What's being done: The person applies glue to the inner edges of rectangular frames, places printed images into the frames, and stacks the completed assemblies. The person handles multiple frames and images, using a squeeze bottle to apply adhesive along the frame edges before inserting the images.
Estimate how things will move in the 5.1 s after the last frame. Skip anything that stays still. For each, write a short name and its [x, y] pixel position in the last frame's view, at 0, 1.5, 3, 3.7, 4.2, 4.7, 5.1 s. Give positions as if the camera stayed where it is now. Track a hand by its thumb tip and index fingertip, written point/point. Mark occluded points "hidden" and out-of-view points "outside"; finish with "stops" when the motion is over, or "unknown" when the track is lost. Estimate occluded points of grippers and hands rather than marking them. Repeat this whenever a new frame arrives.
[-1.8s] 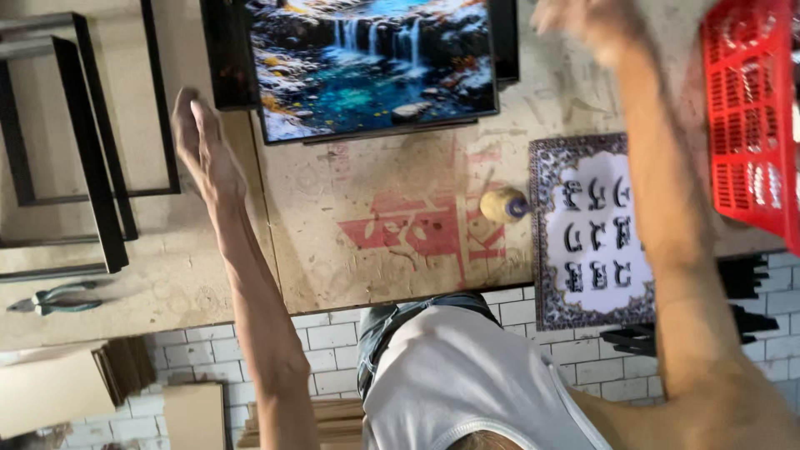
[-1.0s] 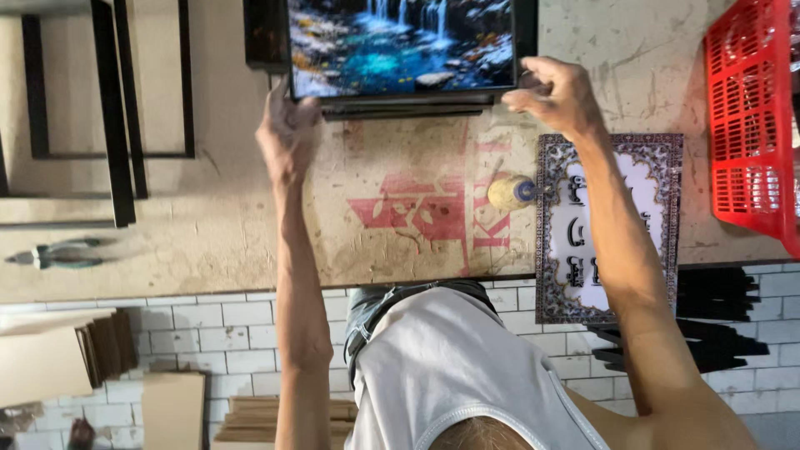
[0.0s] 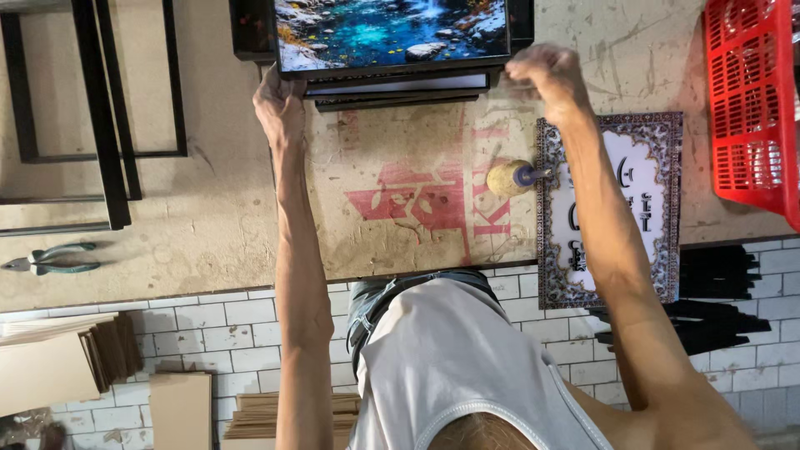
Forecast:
yellow glue squeeze bottle with blue nozzle: [511, 179] [511, 179] [511, 179] [553, 165] [470, 198] [377, 236] [292, 271]
black rectangular frame: [32, 117] [32, 117] [32, 117] outside [281, 247] [345, 207] [329, 205]
left hand: [300, 77]/[291, 61] [247, 40]/[258, 61] [165, 194]/[140, 193] [83, 254]/[77, 245] [201, 360]/[207, 359] [294, 279]/[303, 275] [293, 271]/[272, 263]
right hand: [516, 68]/[520, 70] [533, 44]/[530, 35] [544, 188]/[490, 187] [584, 169]/[562, 138] unknown

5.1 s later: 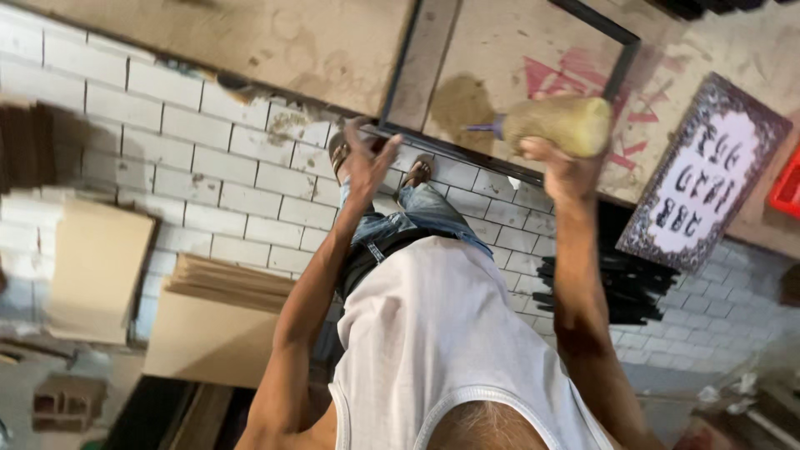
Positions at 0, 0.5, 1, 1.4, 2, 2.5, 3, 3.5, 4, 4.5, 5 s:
yellow glue squeeze bottle with blue nozzle: [556, 126] [458, 113] [442, 122] [464, 72] outside [598, 25] [690, 57] [588, 146] [565, 224] [597, 100] [586, 187]
black rectangular frame: [506, 75] [492, 88] [493, 89] [493, 78] [487, 71] [497, 87] [501, 84] [499, 83] [500, 84] [497, 91] [495, 97]
left hand: [398, 137]/[365, 118] [399, 149]/[375, 123] [400, 155]/[374, 123] [400, 157]/[378, 126] [403, 155]/[381, 124] [394, 151]/[385, 142] [388, 146]/[379, 132] [388, 148]/[379, 133] [387, 152]/[379, 137] [387, 147]/[374, 130] [391, 147]/[379, 136]
right hand: [532, 145]/[560, 99] [446, 134]/[463, 90] [434, 141]/[446, 104] [453, 89]/[465, 67] outside [571, 32]/[605, 16] [653, 47]/[696, 34] [553, 154]/[585, 122] [541, 232]/[561, 205] [562, 129]/[592, 102] [564, 196]/[580, 173]

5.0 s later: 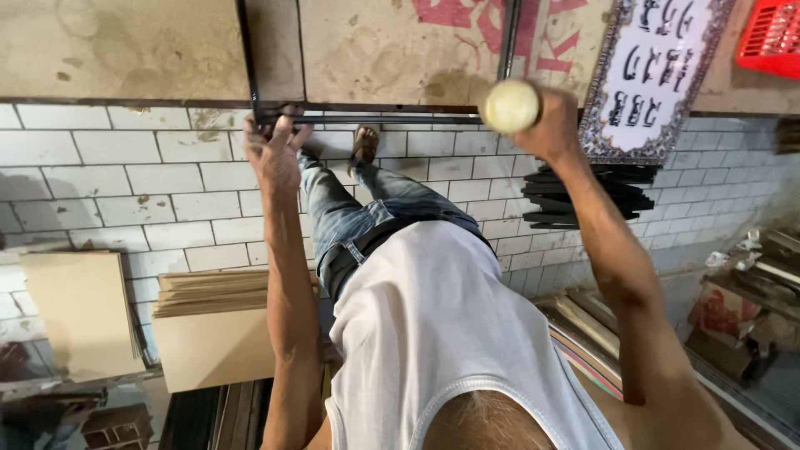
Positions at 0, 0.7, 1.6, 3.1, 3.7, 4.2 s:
yellow glue squeeze bottle with blue nozzle: [509, 106] [247, 53] [568, 80] outside stops
black rectangular frame: [379, 25] [390, 20] [373, 23] [385, 3] outside outside
left hand: [286, 119]/[270, 110] [224, 115]/[267, 91] [207, 119]/[257, 97] outside [548, 180]/[568, 173] [514, 149]/[529, 148]
right hand: [493, 121]/[503, 90] [257, 74]/[252, 47] [556, 89]/[555, 78] [313, 88]/[292, 108] [653, 174]/[654, 173] [640, 174]/[646, 162]

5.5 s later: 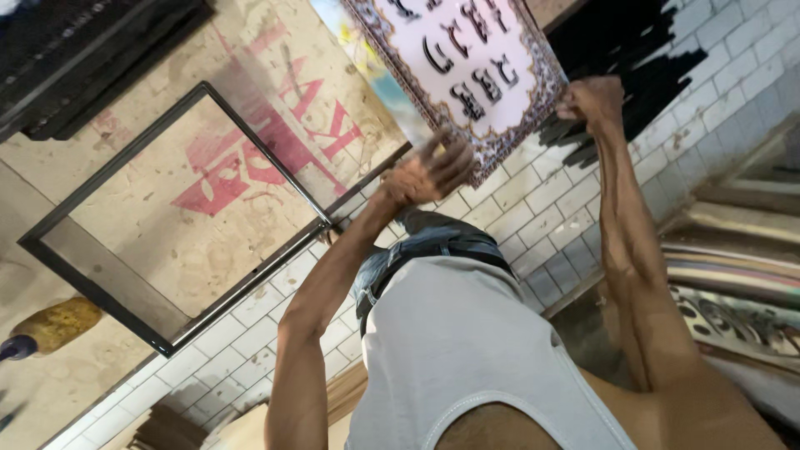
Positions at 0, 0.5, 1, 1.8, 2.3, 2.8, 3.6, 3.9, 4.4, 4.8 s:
black rectangular frame: [179, 217] [179, 217] [179, 217] [179, 217] [179, 217] [179, 217] [191, 218] [190, 219] [209, 203] [192, 214]
Arabic calligraphy print with ornate border: [456, 56] [451, 104] [467, 90] [251, 188] [189, 212] [187, 211] [193, 217] [192, 218] [209, 203] [192, 214]
left hand: [448, 168]/[474, 164] [485, 200]/[500, 189] [369, 88]/[336, 70] [208, 262]/[194, 258] [173, 270]/[153, 274] [170, 277]/[159, 276] [176, 286]/[165, 288] [182, 292]/[163, 295] [214, 309]/[201, 308] [186, 285]/[146, 290]
right hand: [568, 85]/[563, 90] [557, 131]/[561, 119] [536, 151]/[541, 134] [406, 160]/[401, 132] [329, 156]/[325, 128] [325, 161]/[320, 135] [327, 172]/[322, 146] [344, 174]/[340, 148] [366, 182]/[368, 179] [335, 154]/[339, 126]

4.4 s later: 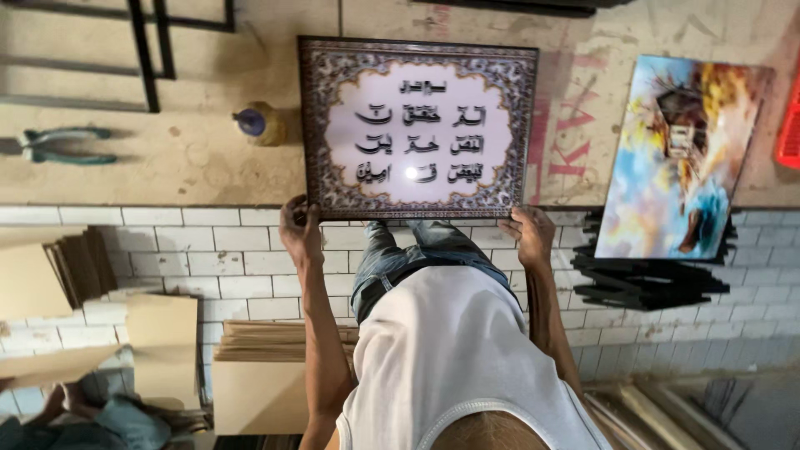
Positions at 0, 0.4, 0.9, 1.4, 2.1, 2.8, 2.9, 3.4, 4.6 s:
black rectangular frame: [416, 130] [417, 131] [417, 131] [417, 131] [419, 130] [472, 143] [509, 61] outside outside
Arabic calligraphy print with ornate border: [416, 130] [417, 131] [417, 131] [417, 131] [419, 130] [472, 143] [511, 57] outside outside
left hand: [317, 206]/[304, 196] [336, 174]/[306, 152] [368, 78]/[307, 21] [425, 212]/[427, 153] [355, 193]/[308, 168] [337, 221]/[328, 199] [333, 166]/[318, 143] outside [413, 87]/[402, 66]
right hand: [517, 209]/[516, 206] [526, 173]/[545, 157] [480, 116]/[513, 56] [409, 100]/[420, 8] [495, 168]/[538, 132] [592, 196]/[590, 186] [658, 151]/[642, 159] outside [592, 24]/[577, 42]

